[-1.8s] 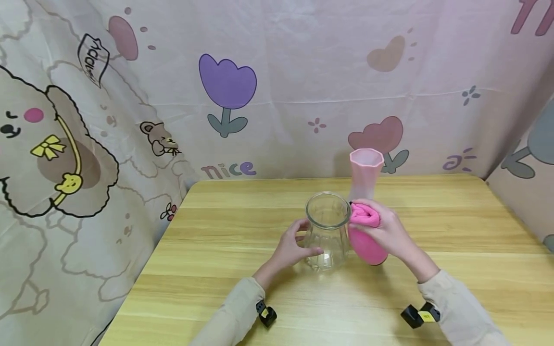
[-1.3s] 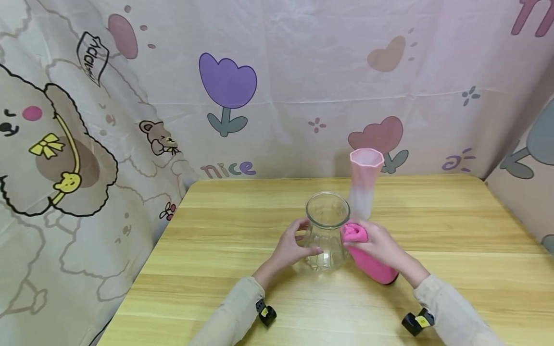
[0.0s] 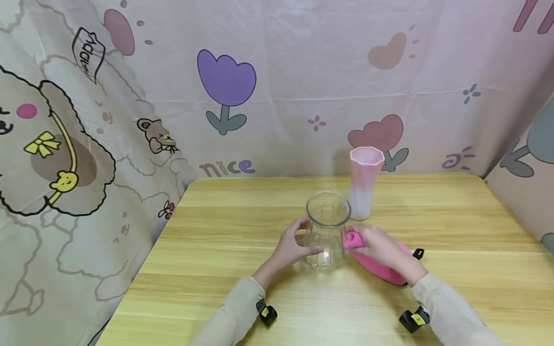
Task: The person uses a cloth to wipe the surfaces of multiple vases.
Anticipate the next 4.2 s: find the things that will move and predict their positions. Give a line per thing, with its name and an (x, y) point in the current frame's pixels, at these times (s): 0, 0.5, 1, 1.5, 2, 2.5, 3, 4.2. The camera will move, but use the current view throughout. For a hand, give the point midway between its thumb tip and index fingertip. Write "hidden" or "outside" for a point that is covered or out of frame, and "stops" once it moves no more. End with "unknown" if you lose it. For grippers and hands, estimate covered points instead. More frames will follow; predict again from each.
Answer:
pink cloth: (375, 259) (373, 246) (373, 240) (374, 241) (375, 242) (373, 246) (373, 231) (368, 248)
left hand: (313, 236) (315, 234) (322, 227) (325, 227) (321, 225) (319, 222) (312, 229) (311, 231)
right hand: (343, 244) (348, 229) (352, 220) (354, 220) (355, 222) (353, 225) (352, 214) (342, 232)

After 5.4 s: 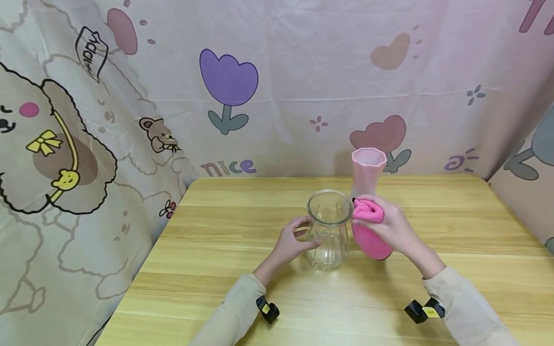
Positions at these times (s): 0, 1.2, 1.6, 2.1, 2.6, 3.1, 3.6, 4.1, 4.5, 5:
pink cloth: (370, 230) (367, 247) (379, 258) (379, 260) (383, 257) (383, 256) (383, 259) (382, 260) (381, 260) (366, 242)
right hand: (352, 213) (346, 230) (347, 238) (345, 242) (353, 237) (353, 234) (354, 237) (351, 239) (351, 239) (345, 223)

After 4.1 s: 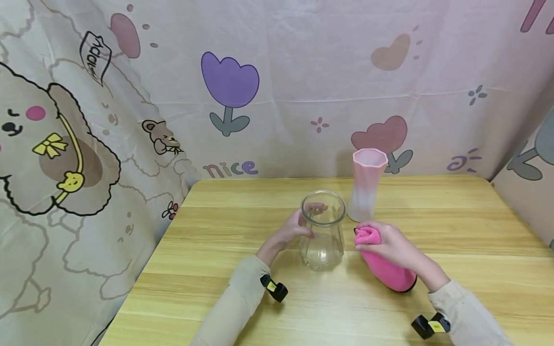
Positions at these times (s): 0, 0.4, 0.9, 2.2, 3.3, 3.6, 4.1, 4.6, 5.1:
pink cloth: (383, 260) (382, 261) (367, 243) (362, 245) (374, 255) (368, 232) (360, 238) (368, 253) (372, 261)
left hand: (315, 222) (311, 222) (309, 232) stops
right hand: (352, 240) (352, 240) (346, 223) (339, 230) (343, 236) (347, 212) (342, 216) (339, 235) (339, 240)

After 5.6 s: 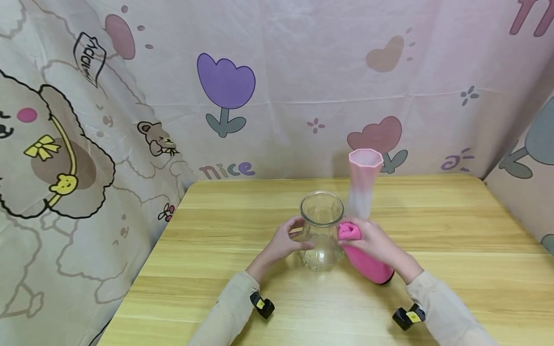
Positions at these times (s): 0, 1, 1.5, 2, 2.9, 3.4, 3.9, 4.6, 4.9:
clear glass vase: (321, 234) (322, 233) (321, 233) (321, 232) (310, 216) (306, 208) (300, 198) stops
pink cloth: (364, 254) (380, 255) (381, 247) (384, 248) (389, 247) (386, 249) (385, 251) stops
left hand: (307, 233) (307, 233) (311, 237) (309, 236) (300, 220) (295, 211) (291, 202) (289, 204) (288, 219)
right hand: (335, 236) (351, 234) (359, 223) (363, 223) (369, 222) (365, 224) (363, 228) stops

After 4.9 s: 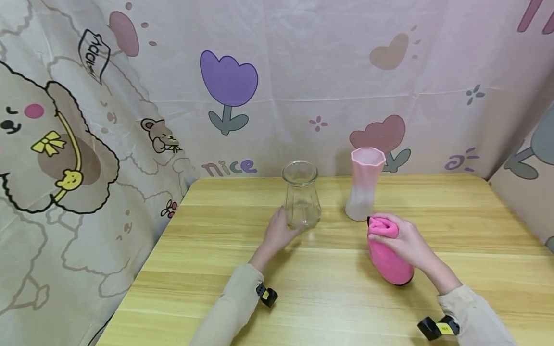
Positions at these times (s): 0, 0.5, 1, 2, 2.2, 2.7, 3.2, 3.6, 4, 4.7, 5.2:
pink and white vase: (364, 184) (364, 184) (364, 184) (364, 184) (364, 184) (364, 183) (363, 184) (359, 192) (355, 201) (345, 212) (339, 219)
pink cloth: (390, 252) (393, 250) (395, 250) (391, 250) (391, 250) (392, 250) (394, 249) (398, 247) (399, 246) (396, 243) (389, 238)
left hand: (289, 217) (309, 235) (330, 227) (348, 194) (351, 189) (361, 183) (359, 184) (355, 192) (350, 202) (340, 214) (333, 221)
right hand: (368, 228) (371, 226) (374, 226) (372, 226) (371, 226) (372, 227) (375, 226) (379, 223) (380, 222) (376, 219) (370, 215)

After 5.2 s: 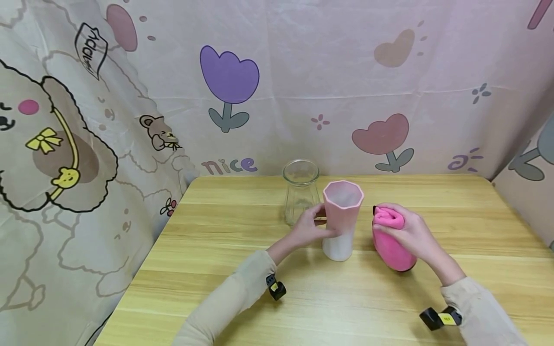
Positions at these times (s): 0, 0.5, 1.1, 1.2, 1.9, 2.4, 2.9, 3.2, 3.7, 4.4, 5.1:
pink cloth: (392, 239) (379, 221) (379, 247) (379, 240) (377, 246) (385, 263) (386, 223) (377, 229) (381, 244) (379, 249) (387, 257)
right hand: (373, 216) (362, 202) (352, 224) (355, 220) (351, 226) (348, 246) (364, 205) (357, 208) (352, 224) (349, 230) (355, 236)

